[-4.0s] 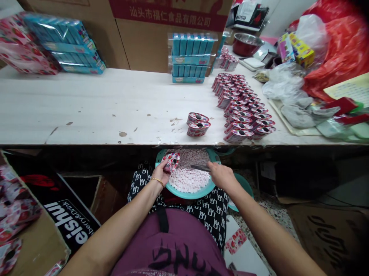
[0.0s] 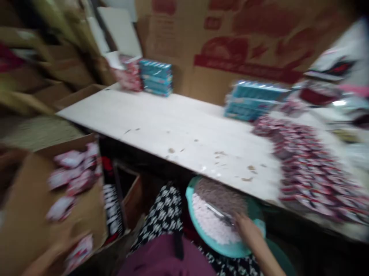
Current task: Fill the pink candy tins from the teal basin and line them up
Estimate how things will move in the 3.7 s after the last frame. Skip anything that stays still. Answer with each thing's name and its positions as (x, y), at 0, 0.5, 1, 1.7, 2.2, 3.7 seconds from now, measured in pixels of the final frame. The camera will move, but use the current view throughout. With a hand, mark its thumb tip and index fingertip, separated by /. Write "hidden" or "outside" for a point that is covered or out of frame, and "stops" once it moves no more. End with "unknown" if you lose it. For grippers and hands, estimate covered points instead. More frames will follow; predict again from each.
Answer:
metal scoop: (221, 214) (211, 214) (217, 209) (229, 208) (232, 204) (233, 216)
pink candy tin: hidden (76, 255) (165, 198) (208, 194) (207, 192) (201, 190)
right hand: (238, 224)/(230, 220) (223, 224)/(221, 226) (223, 216)/(217, 214) (245, 219)/(238, 221) (248, 215)/(242, 210) (249, 221)/(241, 217)

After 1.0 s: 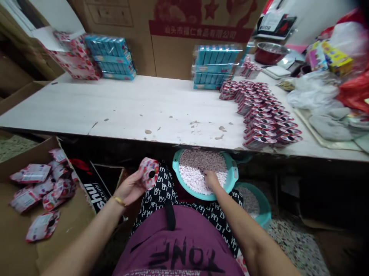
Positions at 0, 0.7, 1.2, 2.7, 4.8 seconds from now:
metal scoop: (202, 172) (209, 165) (211, 160) (212, 169) (214, 172)
pink candy tin: (149, 173) (190, 160) (189, 159) (184, 159) hidden
left hand: (145, 169)/(149, 163) (188, 159)/(189, 159) (186, 159)/(188, 157) (181, 160)/(183, 159) unknown
right hand: (207, 175)/(203, 176) (222, 169)/(218, 172) (223, 164)/(219, 163) (224, 168)/(219, 168) (225, 178)/(220, 178)

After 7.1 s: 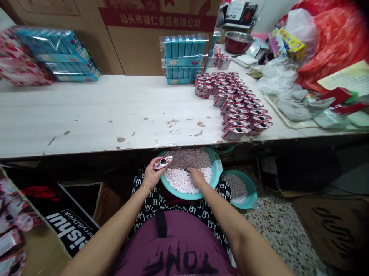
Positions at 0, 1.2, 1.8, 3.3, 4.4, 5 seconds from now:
pink candy tin: (163, 163) (169, 165) (198, 120) (204, 97) stops
pink candy tin: hidden hidden hidden (18, 223) (169, 164) (177, 167)
left hand: (167, 168)/(163, 159) (169, 170)/(170, 160) (133, 150)/(124, 137) (5, 221)/(29, 204) (170, 160)/(170, 159) (178, 172)/(182, 163)
right hand: (192, 174)/(187, 172) (190, 172)/(185, 160) (202, 118)/(196, 112) (191, 176)/(188, 175) (198, 167)/(192, 162) (199, 171)/(197, 173)

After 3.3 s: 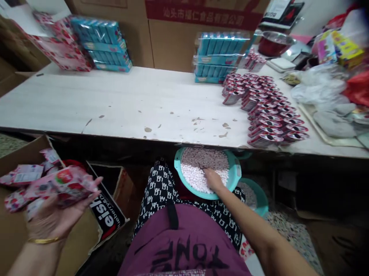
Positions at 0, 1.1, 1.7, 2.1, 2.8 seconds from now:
metal scoop: (202, 170) (217, 162) (220, 168) (222, 170) (214, 164)
pink candy tin: (68, 186) (190, 159) (197, 164) (188, 161) (192, 164)
left hand: (60, 182)/(76, 172) (192, 156)/(191, 155) (197, 169)/(201, 161) (189, 165)/(190, 156) (193, 167)/(195, 158)
right hand: (207, 175)/(204, 174) (219, 167)/(214, 162) (222, 171)/(219, 172) (228, 173)/(222, 172) (219, 171)/(213, 165)

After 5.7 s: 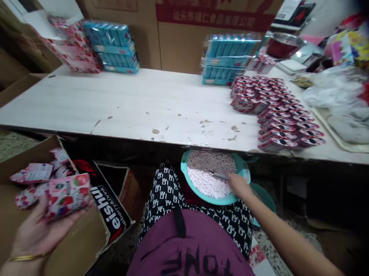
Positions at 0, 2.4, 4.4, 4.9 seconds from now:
metal scoop: (220, 176) (220, 168) hidden (207, 175)
pink candy tin: hidden (196, 163) hidden (243, 110)
pink candy tin: hidden hidden (76, 179) (85, 195)
right hand: (230, 181)/(227, 179) (228, 172)/(227, 171) unknown

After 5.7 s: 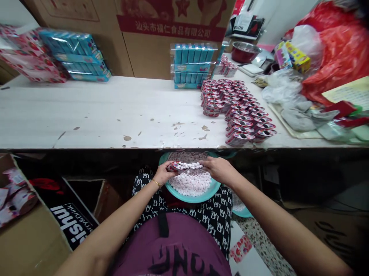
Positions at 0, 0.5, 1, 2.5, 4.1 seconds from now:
metal scoop: (191, 166) (203, 167) (186, 172) (192, 176) (192, 176)
pink candy tin: (174, 167) (177, 165) (159, 164) (179, 164) hidden
left hand: (180, 174)/(177, 164) (175, 170)/(174, 162) (163, 168)/(157, 161) (182, 169)/(177, 160) (28, 209)/(14, 197)
right hand: (204, 167)/(201, 166) (215, 170)/(212, 167) (194, 177)/(191, 172) (194, 174)/(193, 159) unknown

